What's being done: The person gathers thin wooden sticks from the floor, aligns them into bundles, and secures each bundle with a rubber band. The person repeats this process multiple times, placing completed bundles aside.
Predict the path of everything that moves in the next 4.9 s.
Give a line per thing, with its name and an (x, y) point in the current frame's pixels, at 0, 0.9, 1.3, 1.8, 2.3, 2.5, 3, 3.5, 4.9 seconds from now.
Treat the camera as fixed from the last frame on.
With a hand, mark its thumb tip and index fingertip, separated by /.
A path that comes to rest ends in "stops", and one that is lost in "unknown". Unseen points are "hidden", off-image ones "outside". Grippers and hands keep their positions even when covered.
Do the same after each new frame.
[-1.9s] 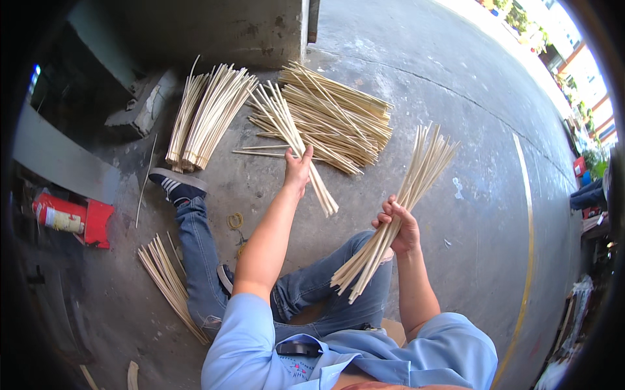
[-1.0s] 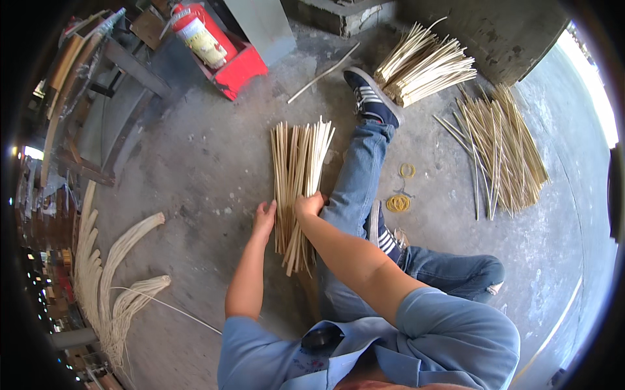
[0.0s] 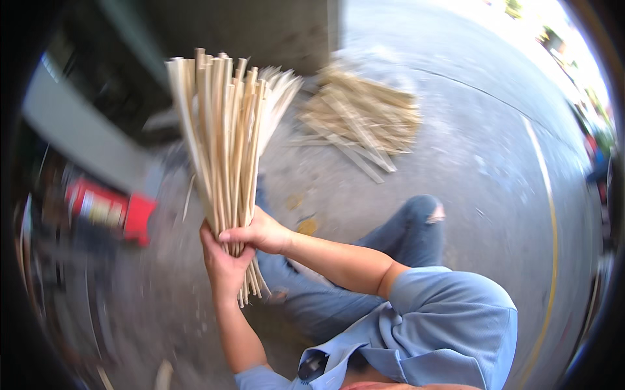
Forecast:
bundle of thin wooden sticks: (228, 175) (338, 172) (358, 175) (364, 177) (334, 179) (337, 171) (363, 181) (385, 146) (407, 152)
left hand: (249, 242)/(210, 216) (376, 193)/(368, 180) (370, 199)/(362, 182) (377, 198)/(365, 180) (356, 184)/(350, 172) (360, 176)/(354, 165) (366, 170)/(361, 163) (358, 170)/(368, 161) (359, 185)/(369, 175)
right hand: (221, 239)/(211, 218) (340, 214)/(348, 168) (366, 211)/(378, 146) (365, 206)/(365, 157) (344, 206)/(344, 154) (343, 205)/(341, 147) (313, 192)/(316, 164) (345, 209)/(348, 199) (369, 212)/(372, 204)

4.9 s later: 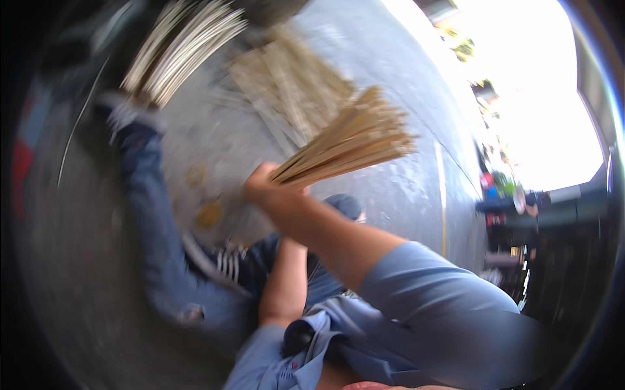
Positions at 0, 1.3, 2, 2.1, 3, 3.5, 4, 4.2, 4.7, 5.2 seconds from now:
bundle of thin wooden sticks: (337, 148) (350, 232) (352, 239) (352, 239) (352, 239) (352, 239) (352, 238) (351, 238) (351, 239) (348, 235)
left hand: (280, 172)/(293, 163) (360, 243)/(353, 230) (186, 183)/(180, 183) (186, 183)/(179, 183) (185, 177)/(183, 179) (176, 164)/(171, 156) (193, 186)/(190, 182) (192, 185)/(189, 182) (193, 186)/(190, 184) (206, 164)/(204, 161)
right hand: (272, 201)/(276, 192) (341, 234)/(345, 217) (337, 234)/(339, 220) (336, 233)/(339, 219) (337, 233)/(340, 220) (336, 234)/(340, 220) (337, 233)/(340, 220) (336, 233)/(339, 219) (336, 233)/(338, 218) (331, 241)/(331, 218)

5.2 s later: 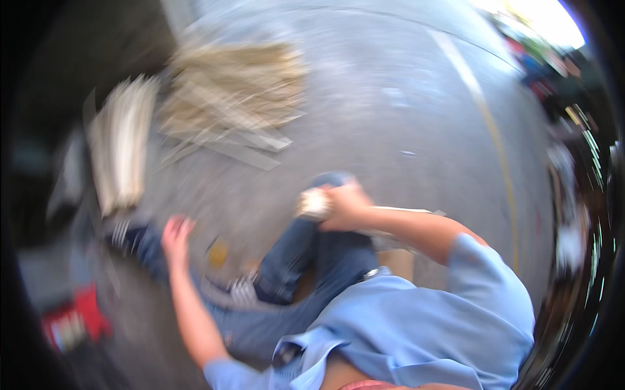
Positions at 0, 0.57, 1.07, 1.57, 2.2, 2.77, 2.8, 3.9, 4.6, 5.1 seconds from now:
bundle of thin wooden sticks: (347, 208) (364, 213) (368, 212) (371, 214) (369, 217) (363, 222) (363, 223) (356, 221) (371, 218) (368, 217)
yellow rubber band: hidden hidden (253, 208) hidden hidden (323, 249) (322, 251) (303, 229) hidden hidden
left hand: (186, 221)/(185, 218) (204, 205)/(204, 184) (268, 216)/(250, 175) (302, 243)/(300, 179) (326, 231)/(298, 191) (337, 272)/(331, 277) (339, 276)/(333, 279) (275, 254)/(264, 225) (302, 216)/(305, 197) (293, 224)/(295, 206)
right hand: (326, 227)/(320, 198) (309, 229)/(305, 205) (309, 230)/(305, 207) (301, 236)/(296, 207) (313, 235)/(315, 211) (319, 227)/(318, 211) (319, 228)/(319, 212) (328, 211)/(333, 191) (316, 233)/(315, 210) (306, 240)/(301, 214)

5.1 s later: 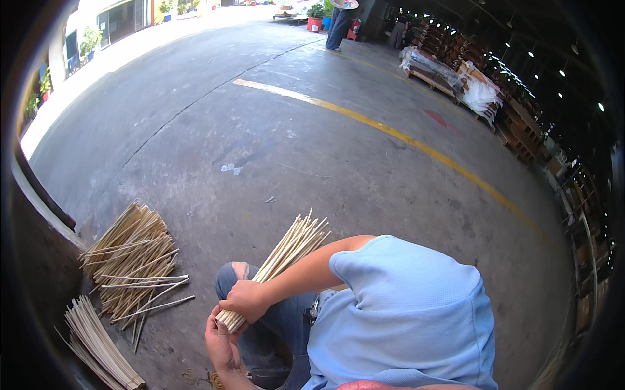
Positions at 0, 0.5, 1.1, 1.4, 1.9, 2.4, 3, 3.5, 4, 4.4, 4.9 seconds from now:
bundle of thin wooden sticks: (270, 272) (272, 270) (274, 270) (273, 270) (273, 270) (272, 270) (268, 280) (266, 281) (268, 280) (262, 283) (257, 280)
yellow rubber band: hidden hidden hidden hidden hidden hidden (228, 325) (247, 322) (247, 326) (247, 329) (227, 321)
left hand: (218, 320)/(219, 307) (225, 315)/(221, 312) (222, 305)/(224, 307) (221, 303)/(227, 305) (223, 302)/(230, 305) (227, 304)/(231, 304) (249, 324)/(251, 322) (253, 337)/(265, 330) (222, 313)/(230, 293) (283, 347)/(288, 354) (220, 368)/(203, 352)
right hand: (248, 322)/(229, 308) (249, 326)/(233, 313) (247, 322)/(242, 313) (247, 321)/(239, 312) (247, 319)/(238, 312) (251, 321)/(243, 313) (248, 321)/(240, 308) (252, 311)/(238, 299) (253, 318)/(244, 311) (247, 312)/(234, 299) (233, 288)/(227, 273)

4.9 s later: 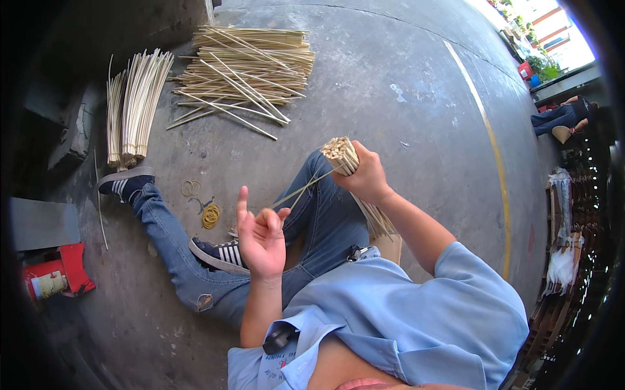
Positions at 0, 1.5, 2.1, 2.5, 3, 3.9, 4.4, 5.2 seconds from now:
bundle of thin wooden sticks: (359, 185) (347, 189) (324, 193) (321, 193) (313, 182) (271, 202) (282, 207) (273, 203)
yellow rubber band: (305, 187) (300, 181) (274, 178) (264, 176) (257, 170) (207, 184) (221, 189) (213, 189)
left hand: (249, 215)/(246, 186) (301, 197)/(280, 183) (268, 168)/(267, 160) (248, 165)/(242, 154) (222, 174)/(229, 147) (190, 196)/(206, 155) (190, 190)/(199, 157) (206, 200)/(220, 164)
right hand: (335, 170)/(342, 155) (306, 194)/(313, 173) (325, 212)/(315, 168) (331, 211)/(332, 174) (343, 201)/(339, 176) (311, 228)/(303, 200) (315, 233)/(303, 205) (307, 228)/(294, 201)

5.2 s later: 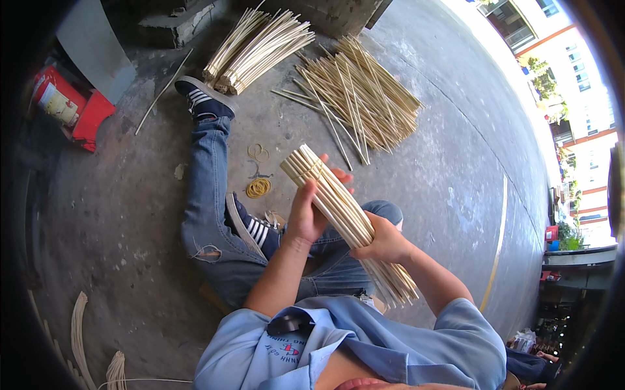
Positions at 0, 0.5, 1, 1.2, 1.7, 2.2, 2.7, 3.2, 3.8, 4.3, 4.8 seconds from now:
bundle of thin wooden sticks: (346, 218) (345, 216) (337, 216) (338, 208) (336, 212) (330, 210) (333, 208) (333, 200) (269, 194) (250, 148) (153, 104)
yellow rubber band: (311, 173) (315, 172) (305, 176) (306, 170) (308, 178) (304, 182) (312, 183) (316, 177) (237, 179) hidden hidden
left hand: (306, 177)/(325, 159) (325, 180)/(338, 168) (299, 174)/(316, 155) (309, 177)/(327, 159) (299, 178)/(322, 160) (290, 171)/(310, 155) (293, 165)/(308, 143) (315, 177)/(324, 157) (221, 169)/(227, 156) (209, 212)/(183, 176) (156, 166)/(142, 161)
right hand: (353, 254)/(352, 227) (351, 253)/(348, 226) (347, 253)/(340, 223) (345, 246)/(339, 217) (342, 248)/(338, 218) (338, 246)/(338, 216) (340, 244)/(337, 216) (337, 235)/(332, 211) (311, 232)/(304, 188) (266, 150)/(251, 133) (234, 63)/(238, 66)

